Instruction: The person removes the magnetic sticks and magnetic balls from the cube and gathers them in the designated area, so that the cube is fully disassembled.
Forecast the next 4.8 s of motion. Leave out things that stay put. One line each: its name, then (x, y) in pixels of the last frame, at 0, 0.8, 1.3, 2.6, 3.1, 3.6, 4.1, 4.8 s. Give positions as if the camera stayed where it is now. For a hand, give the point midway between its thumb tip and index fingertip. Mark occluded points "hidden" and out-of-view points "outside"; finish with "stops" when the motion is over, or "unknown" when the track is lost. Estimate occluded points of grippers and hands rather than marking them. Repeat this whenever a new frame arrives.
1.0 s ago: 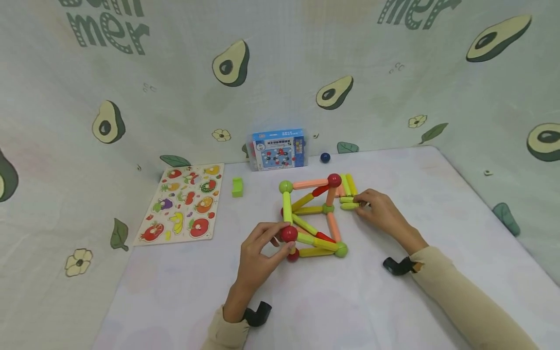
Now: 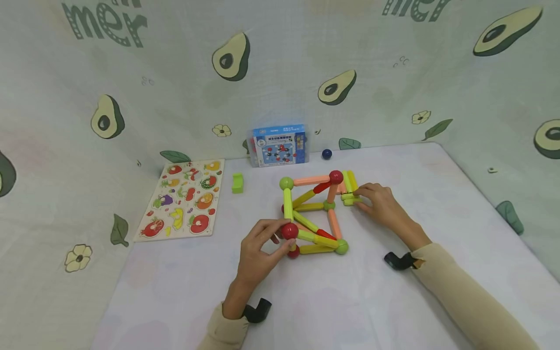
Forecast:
long yellow magnetic stick: (326, 242) (326, 243) (327, 236) (363, 195) (367, 177) (362, 174) (358, 179) (359, 181)
right hand: (358, 202) (333, 244) (332, 246) (367, 205) (374, 182) (369, 180) (366, 183) (353, 207)

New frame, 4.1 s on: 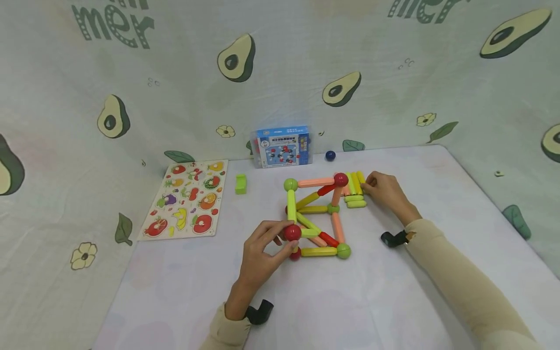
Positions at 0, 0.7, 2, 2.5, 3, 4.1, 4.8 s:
short lime-green magnetic stick: (310, 232) (310, 232) (310, 235) (319, 242) (344, 218) (357, 210) (358, 209)
right hand: (370, 185) (356, 208) (314, 242) (326, 249) (352, 225) (365, 213) (322, 244)

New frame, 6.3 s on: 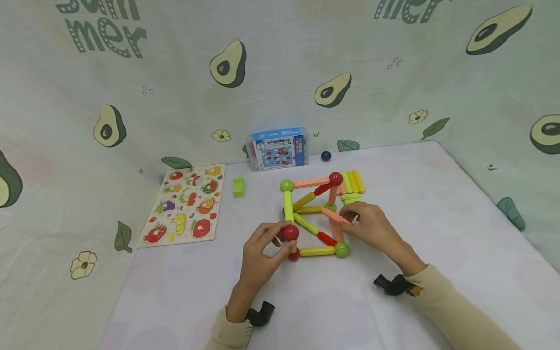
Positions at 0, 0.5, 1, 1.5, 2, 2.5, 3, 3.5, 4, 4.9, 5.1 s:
long pink magnetic stick: (336, 217) (363, 197) (368, 178) (368, 177) (363, 179) stops
left hand: (294, 236) (294, 237) (294, 238) (294, 237) (295, 237) (295, 236) (295, 236) (283, 219) (288, 184) stops
right hand: (345, 223) (371, 201) (377, 184) (377, 182) (371, 180) (353, 184) (340, 229) (322, 240) (290, 237) stops

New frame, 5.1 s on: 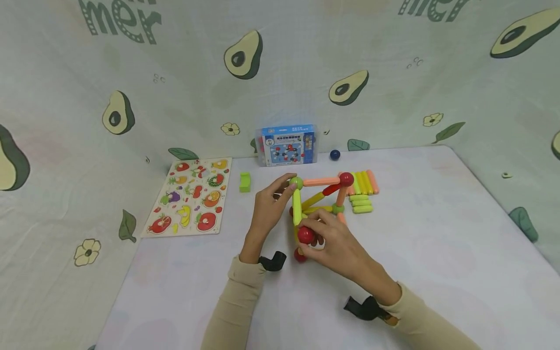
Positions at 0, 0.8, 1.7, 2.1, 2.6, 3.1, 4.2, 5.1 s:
red magnetic ball: (306, 234) (306, 237) (331, 223) (368, 163) (356, 151) (347, 152) stops
right hand: (300, 241) (300, 243) (324, 225) (368, 164) (359, 151) (350, 152) (340, 204) (311, 260)

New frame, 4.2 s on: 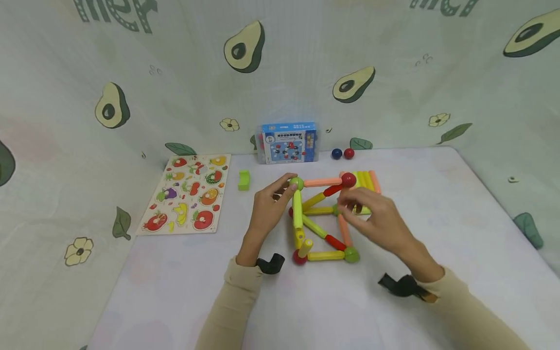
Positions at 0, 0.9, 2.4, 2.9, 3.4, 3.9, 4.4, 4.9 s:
long yellow magnetic stick: (305, 249) (311, 261) (385, 186) (391, 177) (383, 182) stops
right hand: (343, 206) (312, 265) (400, 187) (401, 179) (393, 189) (377, 192) (311, 227) (308, 223)

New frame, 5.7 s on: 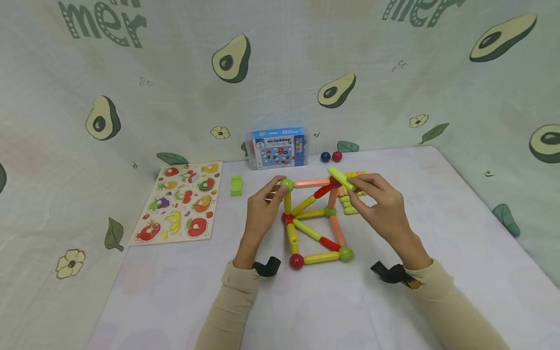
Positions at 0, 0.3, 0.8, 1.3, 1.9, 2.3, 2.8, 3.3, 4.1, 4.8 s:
long lime-green magnetic stick: (340, 179) (365, 169) (378, 177) (372, 181) stops
long yellow magnetic stick: (292, 233) (292, 233) (292, 233) (292, 233) (292, 233) (292, 234) (297, 228) (309, 219) (374, 179) (382, 173)
right hand: (353, 188) (376, 177) (386, 181) (381, 186) (306, 230) (293, 234) (294, 231) (313, 223) (380, 187) (389, 179)

